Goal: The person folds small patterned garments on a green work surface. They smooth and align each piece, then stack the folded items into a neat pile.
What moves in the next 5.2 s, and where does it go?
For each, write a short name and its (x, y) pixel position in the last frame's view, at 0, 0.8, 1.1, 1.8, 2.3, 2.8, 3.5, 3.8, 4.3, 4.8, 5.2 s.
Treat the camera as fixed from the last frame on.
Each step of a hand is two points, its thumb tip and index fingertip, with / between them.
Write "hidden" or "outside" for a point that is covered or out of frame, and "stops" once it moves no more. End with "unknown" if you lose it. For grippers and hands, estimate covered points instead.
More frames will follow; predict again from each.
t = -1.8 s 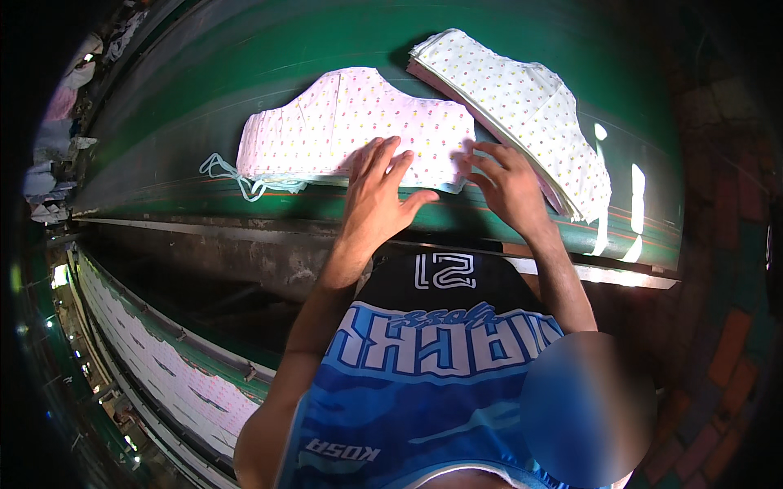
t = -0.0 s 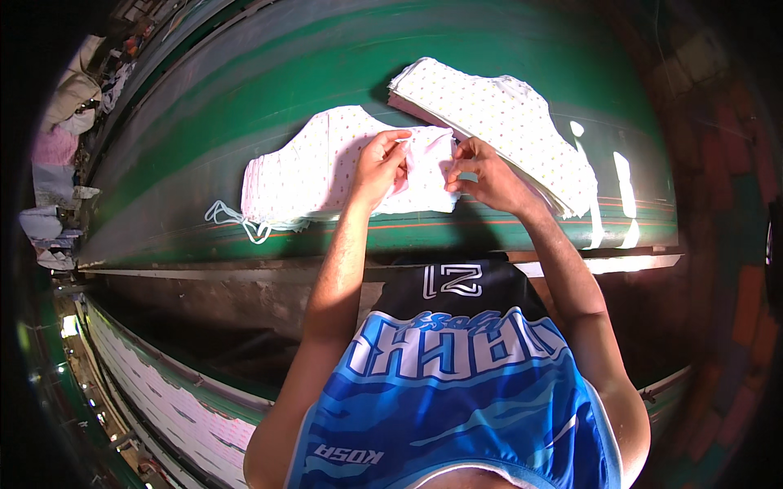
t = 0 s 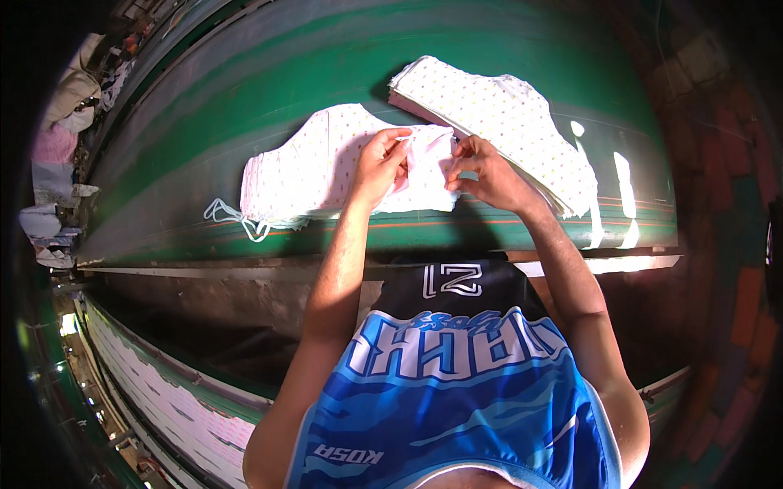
stack of pink patterned fabric pieces: (346, 164) (339, 162) (337, 164) (334, 162) (336, 165) (333, 169) (338, 164) (347, 156) (357, 157) (380, 153) (385, 157)
left hand: (406, 143)/(408, 132) (412, 148)/(413, 135) (396, 141)/(406, 126) (412, 136)/(426, 130) (439, 176)/(439, 152) (444, 196)/(431, 162) (401, 185)/(396, 177) (440, 171)/(443, 148) (433, 138)/(432, 142) (468, 143)/(462, 150) (477, 148)/(472, 150)
right hand: (453, 191)/(451, 180) (455, 168)/(451, 159) (453, 162)/(440, 153) (452, 175)/(447, 174) (457, 169)/(444, 156) (438, 150)/(431, 142) (467, 141)/(446, 137) (455, 148)/(451, 143) (459, 188)/(461, 177) (503, 173)/(500, 166) (493, 145)/(485, 133)

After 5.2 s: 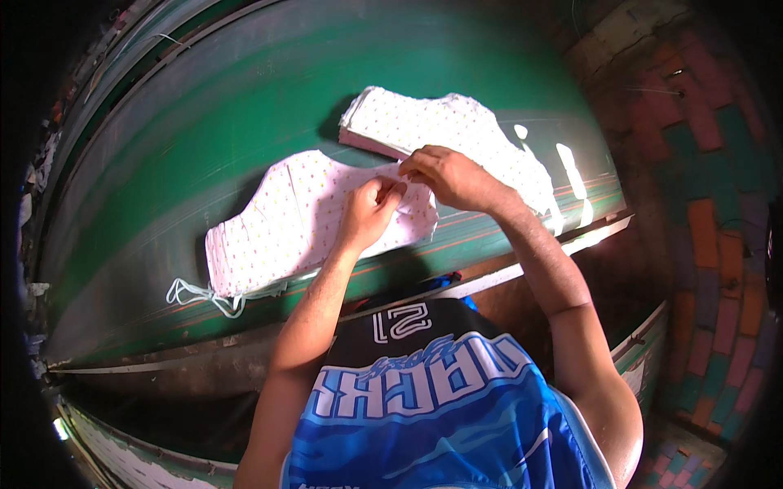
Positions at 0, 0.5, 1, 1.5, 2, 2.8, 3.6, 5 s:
left hand: (401, 186)/(398, 188) (395, 177)/(392, 181) (378, 168)/(377, 171) (381, 172)/(379, 178) (388, 185)/(371, 161) (396, 193)/(398, 187) (384, 179)/(380, 168) (398, 191)/(391, 183)
right hand: (415, 180)/(405, 170) (415, 206)/(412, 196) (426, 200)/(425, 196) (429, 194)/(423, 196) (415, 174)/(408, 161) (433, 204)/(439, 209) (414, 172)/(419, 171) (400, 176)/(402, 179)

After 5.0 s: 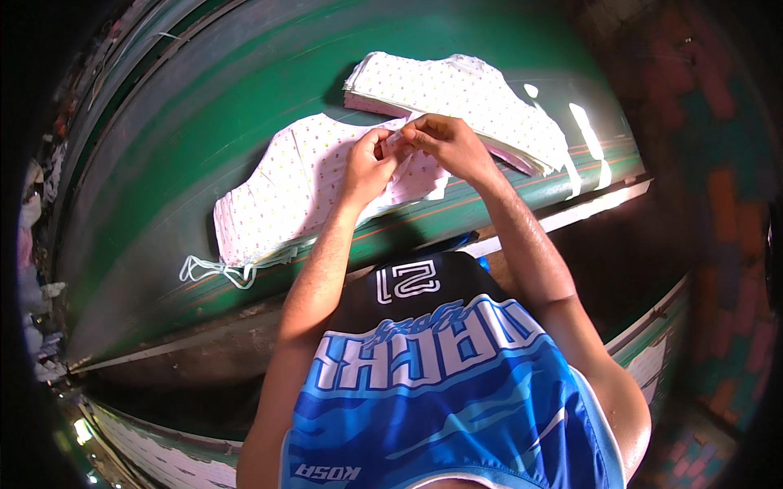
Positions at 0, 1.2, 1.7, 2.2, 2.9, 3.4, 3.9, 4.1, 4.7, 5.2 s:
left hand: (405, 150)/(398, 143) (403, 159)/(392, 131) (391, 142)/(390, 133) (398, 157)/(405, 141) (385, 140)/(388, 142) (369, 129)/(370, 143) (370, 130)/(370, 140) (371, 130)/(372, 140) (371, 134)/(374, 138) (372, 138)/(377, 133)
right hand: (406, 132)/(408, 136) (445, 150)/(458, 160) (414, 128)/(413, 127) (420, 142)/(401, 125) (422, 107)/(414, 102) (440, 138)/(448, 136) (429, 129)/(439, 127) (436, 131)/(445, 133) (425, 113)/(430, 120) (452, 176)/(448, 168)

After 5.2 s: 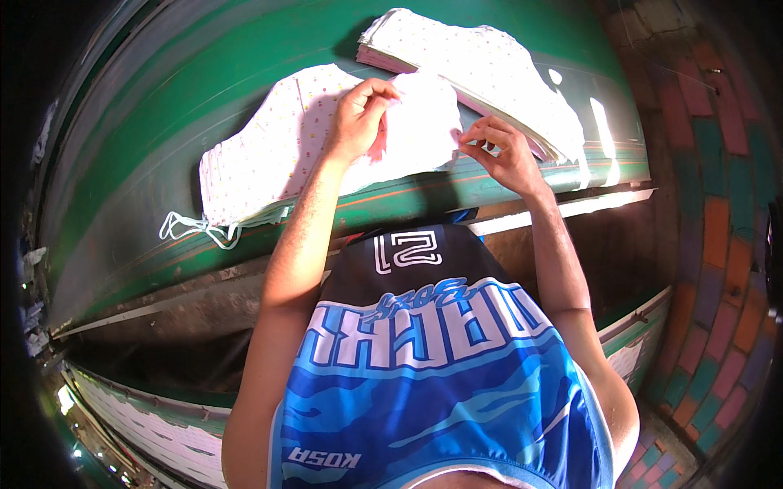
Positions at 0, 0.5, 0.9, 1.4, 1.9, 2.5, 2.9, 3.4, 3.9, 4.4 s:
left hand: (386, 97)/(393, 93) (385, 100)/(400, 102) (388, 97)/(401, 98) (392, 98)/(404, 100) (391, 100)/(402, 102) (402, 106)/(407, 93) (402, 95)/(397, 91) (387, 89)/(381, 92) (376, 83)/(385, 76) (381, 85)/(393, 77)
right hand: (466, 149)/(462, 140) (467, 139)/(466, 132) (463, 133)/(461, 130) (467, 134)/(464, 137) (462, 143)/(456, 139) (443, 110)/(438, 107) (409, 86)/(399, 78) (468, 152)/(469, 133) (469, 137)/(467, 133) (468, 102)/(463, 99)

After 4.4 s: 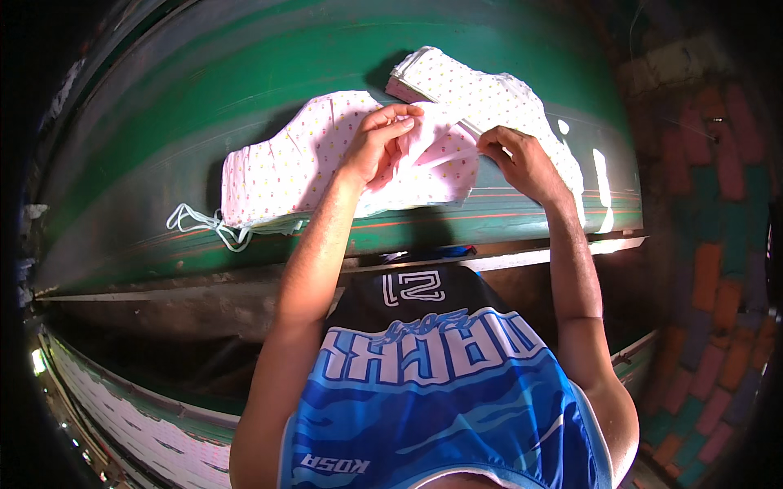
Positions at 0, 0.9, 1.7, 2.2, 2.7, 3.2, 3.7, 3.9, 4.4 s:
left hand: (411, 120)/(422, 114) (413, 121)/(404, 114) (411, 135)/(406, 108) (421, 141)/(424, 111) (420, 132)/(417, 104) (418, 129)/(433, 111) (463, 191)/(463, 175) stops
right hand: (486, 147)/(482, 144) (456, 136)/(453, 129) (465, 175)/(474, 183) (449, 125)/(452, 130) (464, 119)/(462, 106) (478, 169)/(474, 167) (469, 151)/(478, 140) (460, 128)/(460, 116) (474, 120)/(470, 111)

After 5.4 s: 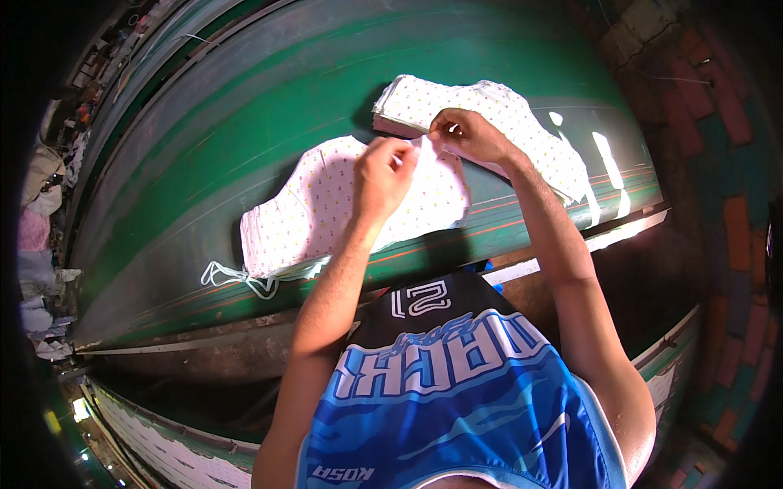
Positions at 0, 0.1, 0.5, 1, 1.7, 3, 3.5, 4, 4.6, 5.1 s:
left hand: (415, 153)/(411, 153) (399, 146)/(393, 145) (395, 147)/(387, 151) (388, 149)/(378, 152) (454, 207)/(447, 192) (425, 153)/(423, 146) (387, 140)/(378, 141) (383, 147)/(380, 137) (444, 199)/(444, 190) (440, 195)/(446, 186)
right hand: (434, 138)/(432, 133) (436, 130)/(434, 126) (461, 199)/(463, 189) (461, 206)/(466, 200) (462, 194)/(466, 190) (448, 157)/(448, 151) (433, 140)/(430, 137) (456, 158)/(455, 155) (470, 205)/(472, 206) (455, 198)/(459, 203)

